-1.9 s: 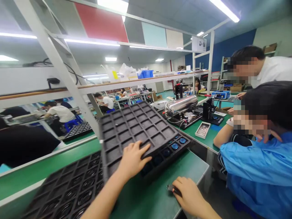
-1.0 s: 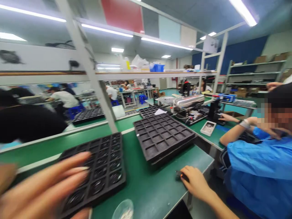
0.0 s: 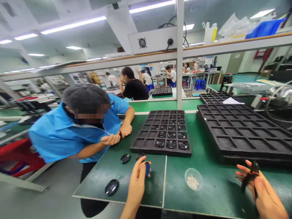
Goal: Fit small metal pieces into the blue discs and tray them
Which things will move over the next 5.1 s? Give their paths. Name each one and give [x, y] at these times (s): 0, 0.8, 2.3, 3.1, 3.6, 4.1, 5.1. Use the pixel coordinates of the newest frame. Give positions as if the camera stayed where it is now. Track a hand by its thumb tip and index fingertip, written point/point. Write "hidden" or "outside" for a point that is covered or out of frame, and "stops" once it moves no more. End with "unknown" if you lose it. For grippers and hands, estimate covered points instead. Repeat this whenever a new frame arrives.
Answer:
black and orange pliers: [225, 170] [190, 159] [200, 145] [191, 154] [191, 153] [190, 154] [207, 168]
blue disc with black back: [147, 168] [180, 154] [182, 150] [183, 156] [183, 156] [185, 156] [178, 150]
left hand: [146, 162]/[147, 158] [182, 146]/[185, 150] [187, 145]/[186, 146] [182, 146]/[188, 152] [182, 145]/[188, 152] [182, 144]/[187, 152] [178, 141]/[181, 145]

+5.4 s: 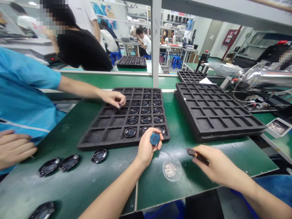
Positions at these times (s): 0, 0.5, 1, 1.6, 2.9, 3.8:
black and orange pliers: [196, 155] [189, 166] [191, 163] [191, 164] [205, 153] [175, 142]
blue disc with black back: [155, 139] [154, 138] [154, 137] [155, 136] [203, 124] [203, 124]
blue disc with black back: [42, 212] [42, 212] [42, 212] [42, 212] outside [160, 142]
left hand: [155, 130]/[159, 133] [155, 130]/[159, 133] [155, 130]/[158, 131] [155, 127]/[157, 129] [49, 204]/[52, 198] [159, 131]/[162, 134]
right hand: [196, 160]/[192, 159] [192, 166]/[188, 168] [189, 165]/[188, 165] [187, 166]/[185, 168] [206, 157]/[199, 143] [175, 147]/[172, 140]

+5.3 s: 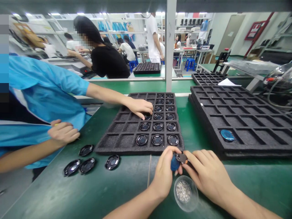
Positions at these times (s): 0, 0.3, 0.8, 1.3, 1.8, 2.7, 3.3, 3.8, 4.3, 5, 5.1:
black and orange pliers: [185, 159] [185, 160] [190, 166] [193, 169] [192, 167] [196, 188] [220, 184] [224, 176] [225, 181] [198, 167] [196, 160]
blue disc with black back: [175, 162] [176, 163] [181, 167] [181, 170] [179, 172] [172, 165] [179, 165] [261, 135] [248, 138] stops
blue disc with black back: [112, 162] [112, 162] [112, 162] [112, 162] [112, 162] [112, 162] [112, 162] [112, 162] [112, 162] [162, 159] [170, 155]
left hand: [173, 148]/[180, 155] [174, 148]/[180, 156] [177, 152]/[184, 162] [177, 152]/[185, 162] [183, 155]/[188, 167] [172, 146]/[180, 158] [186, 153]/[185, 157] [263, 128]/[258, 128] [174, 142]/[171, 141] [162, 144]/[164, 148] [170, 140]/[172, 144]
right hand: [187, 164]/[184, 154] [187, 164]/[184, 155] [193, 172]/[189, 161] [196, 175]/[192, 162] [195, 174]/[192, 162] [198, 199]/[192, 180] [224, 193]/[218, 177] [225, 178]/[223, 170] [229, 188]/[223, 174] [199, 175]/[194, 162] [195, 164]/[189, 154]

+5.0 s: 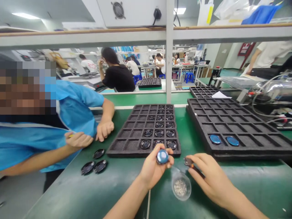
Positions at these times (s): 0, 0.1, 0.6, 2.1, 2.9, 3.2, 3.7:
black and orange pliers: [191, 164] [188, 157] [183, 156] [183, 160] [188, 165] [219, 166] [187, 182]
blue disc with black back: [162, 157] [168, 154] [172, 158] [176, 160] [179, 164] [163, 150] [167, 156]
left hand: [162, 145]/[164, 148] [169, 142]/[170, 146] [170, 146]/[176, 153] [174, 149]/[179, 157] [176, 153]/[183, 163] [168, 145]/[173, 153] [167, 144]/[171, 151]
right hand: [191, 169]/[187, 160] [188, 161]/[184, 153] [184, 160]/[182, 152] [185, 164]/[183, 158] [189, 172]/[187, 162] [201, 167]/[197, 159] [191, 186]/[185, 177]

